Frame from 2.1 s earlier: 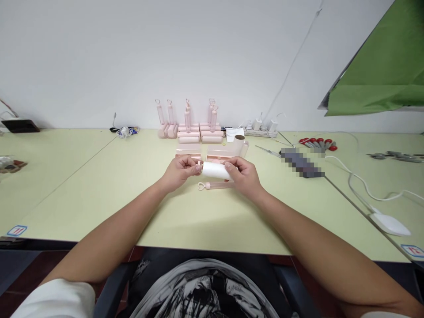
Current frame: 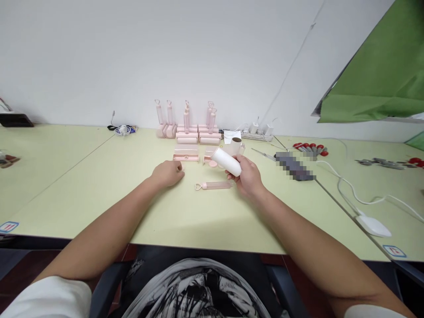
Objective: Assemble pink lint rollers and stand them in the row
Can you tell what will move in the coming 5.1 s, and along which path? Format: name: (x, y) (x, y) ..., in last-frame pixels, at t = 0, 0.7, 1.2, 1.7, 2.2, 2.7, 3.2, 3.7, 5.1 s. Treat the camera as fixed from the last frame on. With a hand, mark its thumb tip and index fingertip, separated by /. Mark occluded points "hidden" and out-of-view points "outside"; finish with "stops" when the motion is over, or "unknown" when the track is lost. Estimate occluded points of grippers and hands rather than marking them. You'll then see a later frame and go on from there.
white adhesive paper roll: (227, 162) (225, 169) (220, 165) (215, 173) (213, 170) (220, 162) (222, 161) (212, 161) (185, 155)
round pink end cap: hidden (183, 171) (197, 177) (199, 180) (198, 175) (204, 160) (205, 157) (200, 153) hidden
left hand: (182, 174)/(181, 172) (187, 175)/(182, 175) (201, 183)/(199, 167) (202, 187)/(203, 170) (200, 183)/(197, 168) (201, 173)/(196, 155) (204, 177)/(198, 149) (202, 178)/(199, 150) (190, 164)/(182, 143)
right hand: (235, 154)/(230, 159) (226, 160)/(227, 158) (226, 160)/(231, 158) (219, 168)/(221, 160) (220, 166)/(220, 159) (227, 160)/(230, 159) (229, 157)/(231, 156) (221, 161)/(216, 161) (203, 188)/(201, 179)

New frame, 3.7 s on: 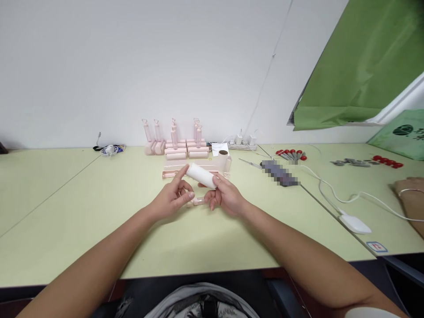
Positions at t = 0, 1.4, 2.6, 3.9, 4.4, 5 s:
white adhesive paper roll: (201, 176) (174, 172) (212, 181) (210, 178) (211, 183) (210, 186)
round pink end cap: hidden (174, 162) (221, 174) hidden hidden hidden
pink roller housing: (174, 175) (174, 175) (174, 175) (194, 167) (200, 174) (203, 174)
left hand: (192, 194)/(188, 166) (180, 181)/(170, 160) (179, 178)/(177, 169) (192, 173)/(194, 178) (198, 180)/(200, 176) (198, 181)/(201, 178)
right hand: (210, 176)/(205, 175) (194, 204)/(191, 195) (222, 169)/(210, 173) (226, 166)/(198, 175) (225, 166)/(196, 178) (220, 168)/(196, 177)

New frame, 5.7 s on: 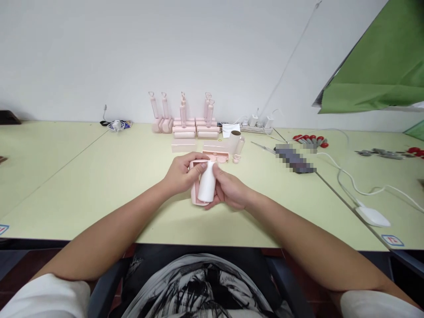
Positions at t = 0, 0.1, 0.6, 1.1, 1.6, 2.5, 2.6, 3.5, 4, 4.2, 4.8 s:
white adhesive paper roll: (207, 182) (207, 176) (208, 176) (208, 179) (210, 182) (207, 182) (207, 182) (197, 170) (175, 158) stops
pink roller housing: (197, 184) (197, 179) (198, 179) (200, 185) (202, 187) (198, 179) (198, 179) (204, 170) (184, 157) stops
pink handle with heart loop: hidden hidden hidden hidden hidden hidden hidden hidden (210, 180) (215, 187) (209, 169)
left hand: (207, 165)/(209, 161) (204, 161)/(205, 158) (204, 158)/(203, 154) (204, 158)/(203, 161) (205, 160)/(201, 166) (207, 185)/(206, 167) (207, 185)/(206, 168) (204, 168)/(208, 167) (188, 150)/(183, 151) stops
right hand: (208, 165)/(197, 172) (200, 174)/(199, 164) (200, 175)/(202, 157) (202, 182)/(198, 159) (204, 188)/(197, 164) (207, 196)/(198, 161) (207, 196)/(198, 161) (209, 168)/(204, 170) (210, 175)/(208, 174) (212, 178)/(214, 185) (221, 175)/(218, 175)

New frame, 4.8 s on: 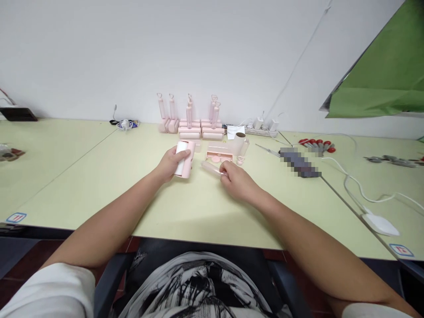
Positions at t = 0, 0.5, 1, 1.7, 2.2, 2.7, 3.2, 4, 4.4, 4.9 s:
white adhesive paper roll: (181, 158) (183, 159) (182, 158) (184, 163) (186, 164) (188, 167) (190, 167) (198, 162) stops
pink roller housing: (189, 159) (190, 159) (189, 159) (191, 165) (193, 167) (195, 172) (197, 172) (205, 167) stops
pink handle with heart loop: (213, 170) (212, 186) (210, 184) (211, 174) (210, 177) (210, 179) (211, 177) (216, 173) stops
translucent roller cover: (190, 147) (190, 147) (190, 147) (190, 147) (190, 147) (190, 147) (190, 147) (189, 143) (187, 143) (189, 156)
left hand: (192, 152)/(188, 153) (193, 152)/(189, 153) (193, 152)/(188, 153) (195, 157)/(192, 158) (197, 161)/(195, 156) (201, 163)/(197, 160) (204, 165)/(198, 162) (195, 146)/(192, 137) (189, 149)/(186, 143) (195, 156)/(194, 151)
right hand: (225, 176)/(222, 175) (226, 168)/(222, 170) (212, 190)/(212, 185) (213, 180)/(210, 171) (212, 181)/(206, 180) (211, 181)/(209, 186) (211, 181)/(213, 189) (215, 176)/(217, 180) stops

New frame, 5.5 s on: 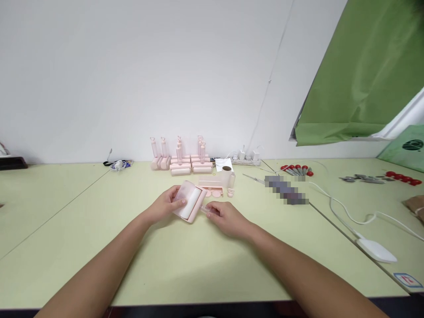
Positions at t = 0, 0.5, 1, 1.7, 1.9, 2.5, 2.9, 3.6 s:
pink roller housing: (197, 206) (199, 206) (202, 199) (140, 170) (141, 166) (148, 164) stops
pink handle with heart loop: (209, 212) (209, 212) (217, 220) (134, 155) (136, 153) (145, 151) (146, 150) (146, 146)
translucent roller cover: (185, 198) (191, 201) (197, 196) (141, 174) hidden hidden hidden hidden
left hand: (188, 200)/(188, 190) (197, 205)/(196, 193) (191, 213)/(204, 199) (144, 176)/(137, 170) (148, 171)/(139, 166) (153, 168)/(145, 160) (153, 165)/(146, 159) (170, 151)/(161, 151)
right hand: (208, 214)/(211, 219) (207, 216)/(212, 220) (206, 208)/(207, 214) (199, 227)/(196, 228) (200, 228)/(196, 229) (200, 231)/(196, 232) (199, 232)/(195, 231) (197, 229)/(195, 231)

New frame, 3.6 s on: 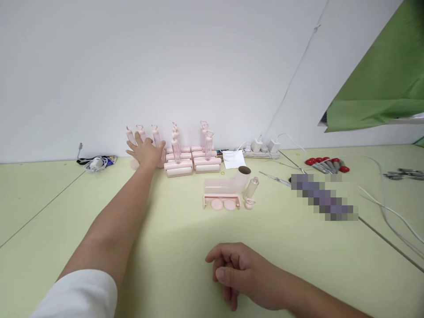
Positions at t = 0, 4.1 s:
left hand: (164, 142)/(152, 142) (284, 293)/(254, 296)
right hand: (212, 275)/(206, 267) (222, 237)/(219, 230)

